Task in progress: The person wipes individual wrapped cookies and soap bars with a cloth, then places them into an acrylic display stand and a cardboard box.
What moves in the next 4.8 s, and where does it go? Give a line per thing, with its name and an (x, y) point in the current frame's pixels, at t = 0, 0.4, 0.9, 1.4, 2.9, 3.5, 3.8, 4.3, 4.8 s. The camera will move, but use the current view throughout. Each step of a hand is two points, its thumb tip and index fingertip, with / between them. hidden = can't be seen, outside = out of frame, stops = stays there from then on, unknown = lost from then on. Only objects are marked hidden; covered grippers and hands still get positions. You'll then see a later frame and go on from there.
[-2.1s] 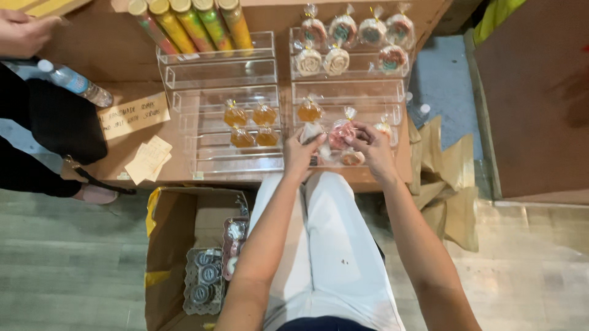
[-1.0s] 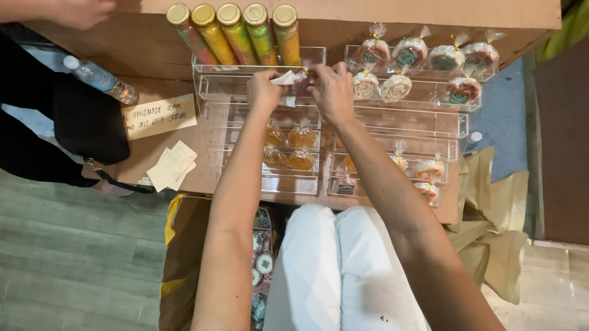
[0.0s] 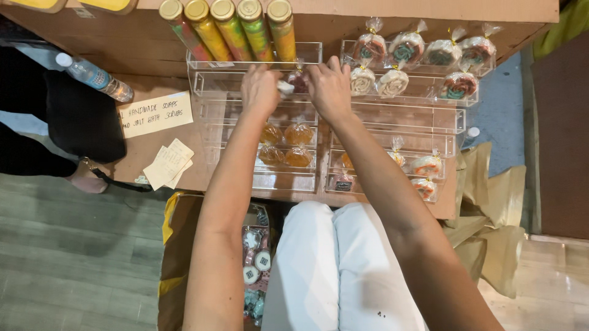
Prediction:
white wiping cloth: (285, 87) (286, 91) (287, 166) (335, 199) (328, 205) stops
left hand: (282, 98)/(287, 72) (287, 88)/(293, 79) (272, 156)/(269, 150) (300, 148)/(300, 152) (303, 63)/(294, 67) (306, 65)/(294, 68) (307, 69)/(296, 68) stops
right hand: (298, 76)/(304, 70) (311, 87)/(305, 82) (315, 161)/(316, 152) (346, 195)/(339, 188) (338, 200)/(327, 194) stops

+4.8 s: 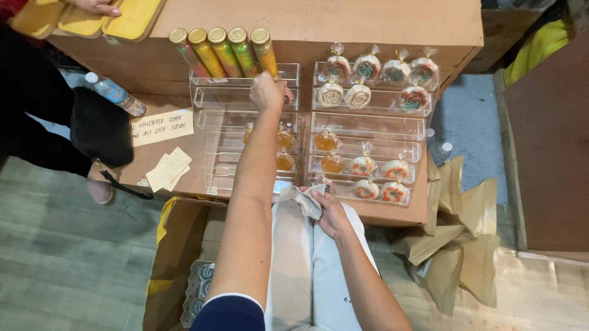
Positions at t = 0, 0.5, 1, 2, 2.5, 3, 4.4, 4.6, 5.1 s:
pink rose soap in clear wrap: (286, 95) (285, 95) (265, 92) (280, 93) (285, 95) stops
white wiping cloth: (302, 200) (302, 199) (303, 198) (303, 199) (303, 198) (303, 200) (306, 198) (282, 202) (235, 214)
left hand: (287, 83)/(274, 82) (281, 82)/(275, 84) (265, 74)/(265, 70) (278, 76)/(271, 77) (285, 84)/(278, 83) (286, 85)/(277, 82) (214, 190)/(210, 189) (191, 233)/(200, 238) (219, 268)/(221, 269)
right hand: (309, 191)/(300, 188) (308, 191)/(301, 187) (308, 191)/(302, 188) (309, 193)/(300, 190) (308, 191)/(299, 187) (308, 192)/(303, 189) (320, 191)/(308, 191) (293, 195)/(283, 191) (247, 204)/(236, 208)

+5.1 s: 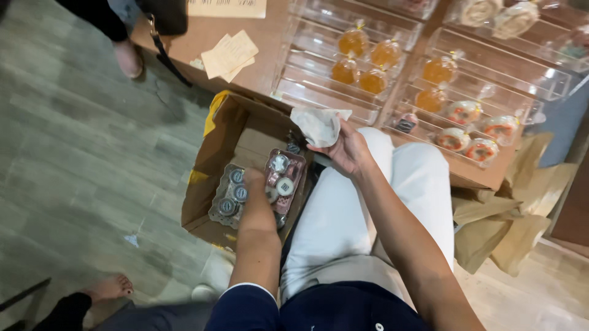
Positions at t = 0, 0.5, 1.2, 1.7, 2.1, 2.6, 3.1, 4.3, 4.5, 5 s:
white wiping cloth: (318, 125) (293, 126) (295, 138) (313, 128) (371, 125) (324, 123) (461, 183) (522, 192) (519, 191) (489, 179)
pink wrapped soap with black label: hidden hidden hidden (266, 166) (329, 139) (382, 156) (439, 175) (461, 185) stops
left hand: (260, 176)/(263, 178) (272, 179)/(269, 178) (275, 180)/(272, 173) (276, 168)/(274, 164) (326, 135)/(330, 123) (321, 132)/(327, 121) (433, 166)/(445, 161) (455, 157)/(467, 177) (459, 155)/(474, 177) (459, 154)/(477, 176)
right hand: (337, 117)/(320, 119) (304, 116)/(294, 118) (307, 128)/(300, 132) (328, 123)/(316, 122) (393, 119)/(375, 114) (318, 154)/(316, 130) (451, 196)/(466, 178) (546, 200)/(557, 175) (570, 196)/(569, 181) (470, 204)/(487, 184)

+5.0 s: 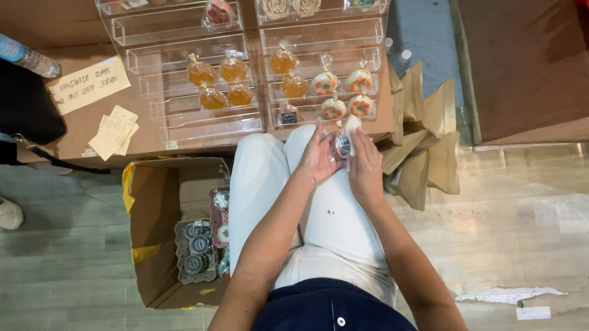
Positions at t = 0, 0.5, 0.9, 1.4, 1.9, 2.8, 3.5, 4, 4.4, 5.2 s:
white wiping cloth: (353, 130) (352, 133) (349, 137) (353, 138) (348, 139) (365, 140) (332, 141) (335, 121) (334, 143) (335, 145)
pink wrapped soap with black label: (342, 144) (334, 149) (336, 149) (336, 149) (340, 142) (356, 132) (326, 144) (325, 148) stops
left hand: (322, 120)/(352, 130) (323, 119)/(353, 133) (323, 117)/(353, 134) (321, 117)/(352, 133) (340, 123)/(348, 131) (345, 130)/(350, 118) (325, 126)/(344, 121) (320, 126)/(344, 124) (322, 122)/(342, 122) (327, 129)/(341, 128)
right hand: (353, 157)/(352, 134) (342, 164)/(332, 146) (350, 177)/(337, 161) (357, 173)/(347, 154) (349, 150)/(350, 127) (371, 139)/(368, 135) (338, 145)/(330, 131) (330, 157)/(321, 144) (339, 151)/(335, 130) (345, 152)/(340, 134)

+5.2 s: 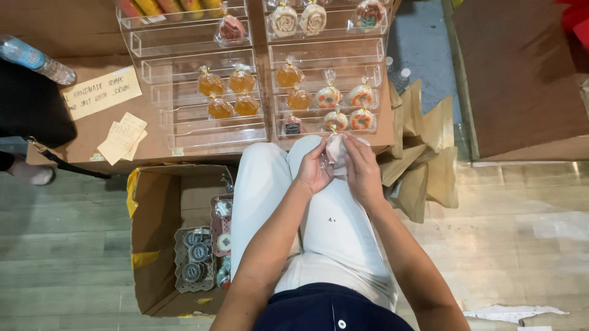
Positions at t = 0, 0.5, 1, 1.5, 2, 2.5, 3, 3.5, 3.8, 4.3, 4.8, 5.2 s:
white wiping cloth: (338, 153) (346, 155) (350, 158) (340, 152) (329, 167) (331, 156) (349, 155) (351, 153) (372, 148) (368, 153) (370, 152) (373, 151)
pink wrapped soap with black label: (327, 157) (332, 152) (337, 151) (331, 153) (339, 147) (327, 151) (331, 149) (335, 150) (337, 151) (310, 164) (309, 170) (314, 163)
left hand: (330, 137)/(344, 138) (330, 137)/(346, 134) (331, 138)/(347, 133) (328, 135)/(349, 134) (325, 131)/(347, 133) (321, 133)/(344, 136) (343, 151)/(343, 130) (350, 158)/(348, 129) (347, 158)/(346, 136) (302, 165)/(330, 155) (302, 162)/(326, 163) (308, 160)/(335, 157)
right hand: (348, 159)/(343, 142) (347, 156)/(353, 142) (356, 151)/(355, 148) (348, 149)/(347, 140) (331, 176)/(321, 163) (341, 160)/(333, 145) (359, 154)/(355, 154) (356, 152)/(356, 153) (384, 147)/(379, 150) (383, 149)/(375, 153) (379, 151)/(377, 155) (384, 145)/(389, 143)

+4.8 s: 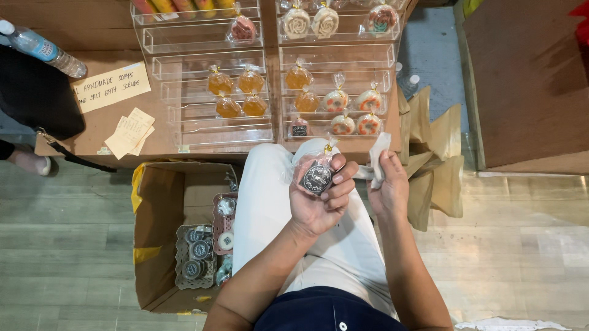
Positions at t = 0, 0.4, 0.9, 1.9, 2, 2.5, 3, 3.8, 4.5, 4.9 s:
white wiping cloth: (376, 160) (379, 159) (363, 170) hidden hidden (301, 122) (279, 70) hidden hidden hidden
pink wrapped soap with black label: (316, 177) (321, 169) (331, 160) (284, 151) (284, 150) (278, 139) (226, 76) (198, 22) (200, 17) (205, 22)
left hand: (309, 167)/(334, 169) (315, 166)/(342, 164) (320, 156)/(334, 161) (287, 157)/(306, 154) (284, 155)/(303, 155) (278, 148)/(276, 137) (230, 90)/(221, 71) (212, 29)/(198, 1) (210, 23)/outside (215, 26)/outside
right hand: (386, 160)/(383, 164) (391, 154)/(396, 152) (346, 168)/(350, 161) (289, 142)/(280, 130) (289, 146)/(284, 137) (278, 132)/(294, 132) (275, 63)/(268, 54) (235, 28)/(241, 19) (250, 17)/(244, 11) (242, 16)/(239, 15)

